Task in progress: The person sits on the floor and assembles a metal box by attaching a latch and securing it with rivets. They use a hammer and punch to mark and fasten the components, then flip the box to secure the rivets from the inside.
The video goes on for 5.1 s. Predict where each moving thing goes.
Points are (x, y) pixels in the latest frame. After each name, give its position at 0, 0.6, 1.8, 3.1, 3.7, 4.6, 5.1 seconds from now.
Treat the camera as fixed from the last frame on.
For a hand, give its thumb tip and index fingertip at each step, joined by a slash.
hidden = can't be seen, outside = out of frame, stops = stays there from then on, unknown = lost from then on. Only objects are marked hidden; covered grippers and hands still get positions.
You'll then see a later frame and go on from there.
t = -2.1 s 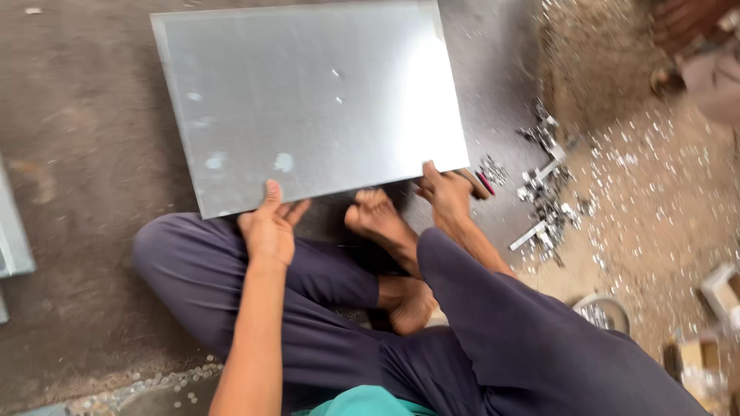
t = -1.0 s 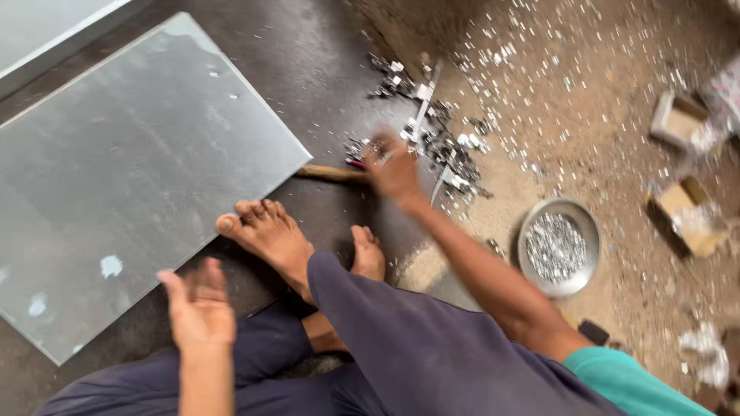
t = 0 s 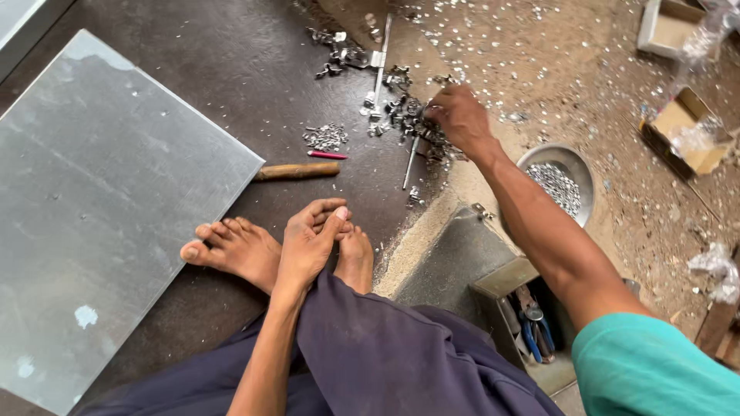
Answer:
wooden-handled hammer: (291, 172) (277, 170) (374, 210) hidden (339, 218) stops
steel latch bolt with hasp: (380, 62) (380, 62) (380, 62) (380, 62) (380, 62) (404, 78) (370, 85)
small steel guide bracket: hidden hidden hidden hidden (146, 262) (118, 256) hidden
left hand: (344, 211)/(345, 200) (246, 224)/(244, 210) (291, 191)/(285, 175) (286, 172)/(303, 176) (129, 256)/(77, 232) (145, 267)/(136, 259) (161, 213)/(135, 195)
right hand: (430, 111)/(432, 104) (289, 186)/(283, 156) (394, 231)/(401, 228) (331, 164)/(331, 146) (356, 83)/(355, 55) (413, 79)/(418, 69) (371, 71)/(381, 71)

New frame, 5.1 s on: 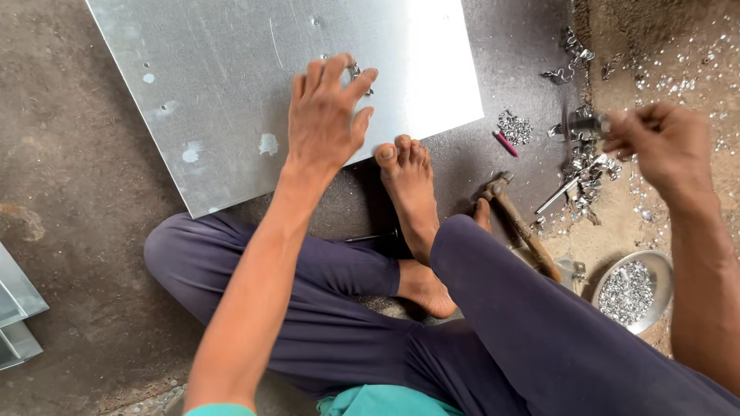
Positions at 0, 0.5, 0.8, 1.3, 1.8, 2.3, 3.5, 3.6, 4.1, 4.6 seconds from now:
steel latch bolt with hasp: (576, 125) (457, 104) (473, 81) (458, 96) (378, 195) (375, 219) (365, 111) (358, 111) (350, 131) (344, 136)
small steel guide bracket: (361, 79) (374, 89) (383, 87) (382, 117) (379, 210) (383, 233) (384, 81) (377, 77) (349, 156) (349, 158)
small steel guide bracket: hidden hidden hidden (333, 99) (333, 99) (333, 99) (343, 112) (336, 113) stops
small steel latch staple: hidden hidden hidden hidden (322, 129) hidden (381, 136) (372, 139) stops
left hand: (365, 110)/(368, 80) (373, 105)/(365, 73) (378, 97)/(379, 78) (372, 132)/(375, 108) (317, 139)/(320, 114) (346, 154)/(360, 150) (378, 146)/(380, 126) (367, 152)/(370, 134) (341, 166)/(335, 151) (333, 120)/(310, 105)
right hand: (623, 123)/(622, 127) (479, 134)/(464, 131) (481, 119)/(467, 109) (472, 132)/(458, 125) (418, 186)/(405, 192) (403, 202)/(413, 221) (395, 134)/(380, 120) (391, 136)/(375, 122) (379, 131)/(367, 116) (388, 140)/(357, 125)

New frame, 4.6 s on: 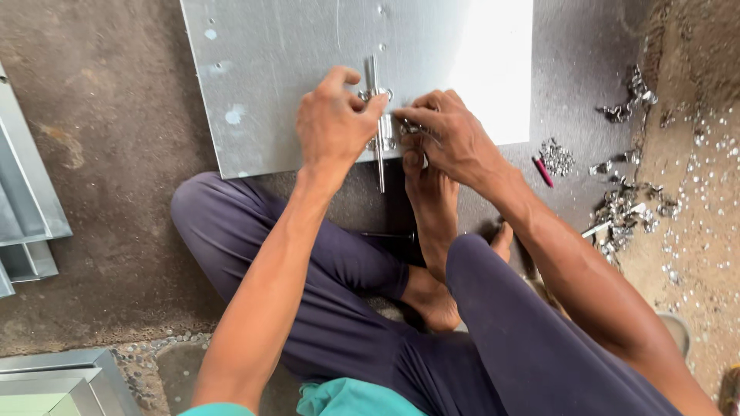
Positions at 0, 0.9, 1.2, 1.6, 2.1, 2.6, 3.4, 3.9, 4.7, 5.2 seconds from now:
steel latch bolt with hasp: (379, 122) (354, 127) (377, 127) (374, 131) (369, 124) (370, 118) (369, 120) (371, 125) (370, 130) (347, 130)
small steel guide bracket: (382, 143) (361, 148) stops
small steel guide bracket: (376, 95) (345, 62) (367, 69) (360, 76) (352, 68) (352, 69) (349, 74) (350, 76) (350, 78) (337, 70)
small steel latch staple: (408, 125) (395, 131) stops
pink marker pen: (542, 171) (544, 168) (544, 167) (517, 143) (380, 151) (359, 154) (372, 66) (358, 74) (428, 135) (406, 132)
left hand: (373, 102)/(354, 83) (359, 112)/(330, 40) (377, 143)/(362, 56) (378, 139)/(364, 59) (373, 128)/(357, 56) (375, 125)/(354, 60) (373, 129)/(358, 54) (359, 124)/(363, 58) (378, 129)/(343, 80) (298, 121)/(305, 127)
right hand: (423, 134)/(397, 112) (506, 133)/(513, 126) (554, 176)/(570, 162) (506, 146)/(511, 134) (387, 151)/(386, 139) (369, 150)/(364, 138) (385, 64)/(381, 56) (370, 73)/(366, 63) (440, 123)/(428, 128) (407, 134)/(400, 124)

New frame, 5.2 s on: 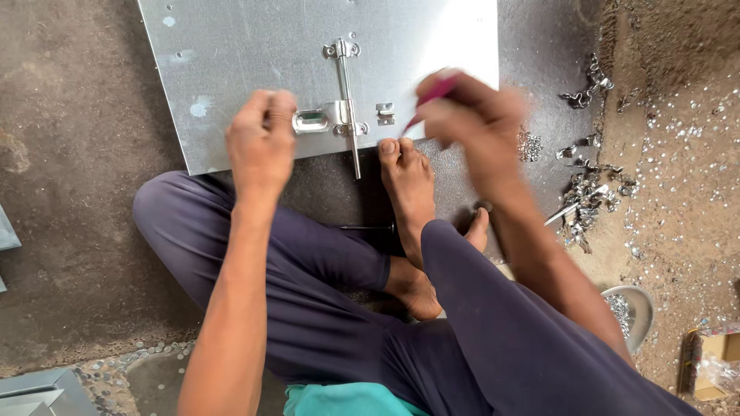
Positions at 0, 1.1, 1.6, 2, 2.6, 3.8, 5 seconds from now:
galvanized sheet metal panel: (324, 58) (324, 58) (324, 58) (324, 58) (381, 40) (386, 56) (386, 56)
wooden-handled hammer: (499, 237) (499, 237) (499, 237) (499, 237) (499, 237) (499, 237) (502, 164)
steel latch bolt with hasp: (343, 111) (363, 106) (358, 96) (159, 97) (164, 70) stops
small steel guide bracket: (341, 50) (341, 50) (341, 50) (160, 71) (142, 19) stops
small steel latch staple: (385, 113) (395, 105) (394, 103) (395, 105) (486, 130) stops
pink marker pen: (430, 98) (410, 102) (469, 150) (480, 149) stops
dark steel punch: (367, 228) (367, 228) (367, 228) (367, 228) (367, 228) hidden (405, 101)
left hand: (294, 99)/(300, 106) (390, 118)/(388, 99) (373, 90)/(344, 42) (148, 51)/(148, 56) (318, 117)/(341, 136) (363, 208)/(355, 190) (411, 106)/(413, 95)
right hand: (418, 109)/(409, 98) (410, 106)/(408, 94) (470, 157)/(472, 149) (410, 123)/(415, 101) (539, 127)/(528, 132) (513, 162)/(512, 161) (520, 216)/(515, 200)

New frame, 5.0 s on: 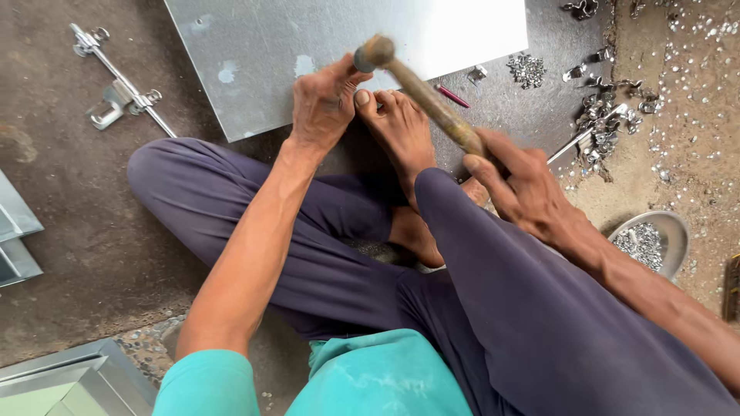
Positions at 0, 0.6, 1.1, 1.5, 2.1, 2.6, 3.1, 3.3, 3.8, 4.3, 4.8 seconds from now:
galvanized sheet metal panel: (347, 35) (347, 35) (347, 35) (347, 35) (347, 35) (347, 35) (347, 35) (347, 35) (321, 14) (292, 40) (292, 40)
wooden-handled hammer: (437, 110) (484, 90) (503, 98) (501, 93) (504, 69) (523, 86) (506, 75) (489, 91) outside (394, 86) (441, 51)
dark steel punch: (360, 66) (375, 52) (368, 50) (381, 29) (401, 38) (403, 46) (405, 49) (410, 46) (154, 81) (299, 9) (341, 19)
left hand: (364, 70)/(364, 58) (382, 62)/(380, 51) (386, 59)/(385, 49) (400, 39)/(398, 33) (415, 39)/(412, 30) (415, 47)/(409, 40) (420, 50)/(412, 43) (417, 47)/(411, 41) (166, 88)/(158, 75) (311, 28)/(314, 16) (340, 37)/(338, 31)
right hand: (492, 163)/(488, 147) (504, 167)/(498, 145) (500, 162)/(497, 136) (503, 167)/(495, 150) (518, 150)/(514, 132) (521, 161)/(516, 140) (518, 153)/(516, 141) (519, 157)/(515, 149) (507, 53)/(534, 51) (427, 142)/(428, 118) (457, 121)/(458, 131)

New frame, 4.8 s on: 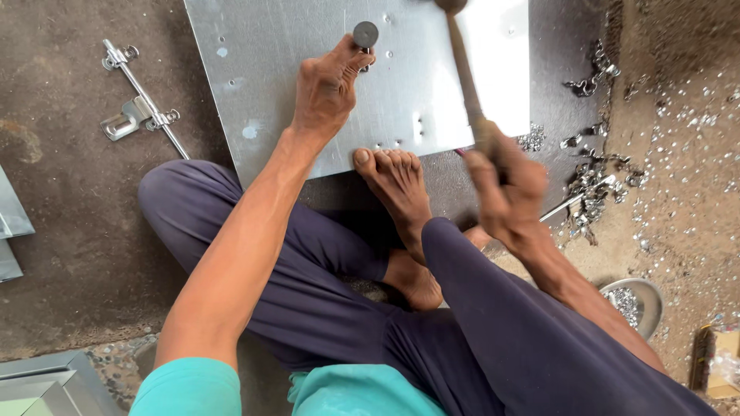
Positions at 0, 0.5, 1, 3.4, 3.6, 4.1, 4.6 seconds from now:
wooden-handled hammer: (468, 87) (515, 91) (517, 60) (505, 233) stops
small steel guide bracket: (162, 119) (162, 119) (162, 119) hidden (214, 186) (427, 191) (423, 155)
dark steel punch: (365, 40) (364, 33) (382, 30) (398, 168) hidden hidden hidden
left hand: (369, 58)/(367, 52) (365, 45)/(364, 42) (394, 46)/(394, 38) unknown
right hand: (474, 153)/(472, 162) (480, 153)/(482, 167) (515, 155)/(515, 169) (532, 120)/(540, 114) (542, 112)/(545, 112) (553, 119)/(556, 116) (539, 126)/(544, 127)

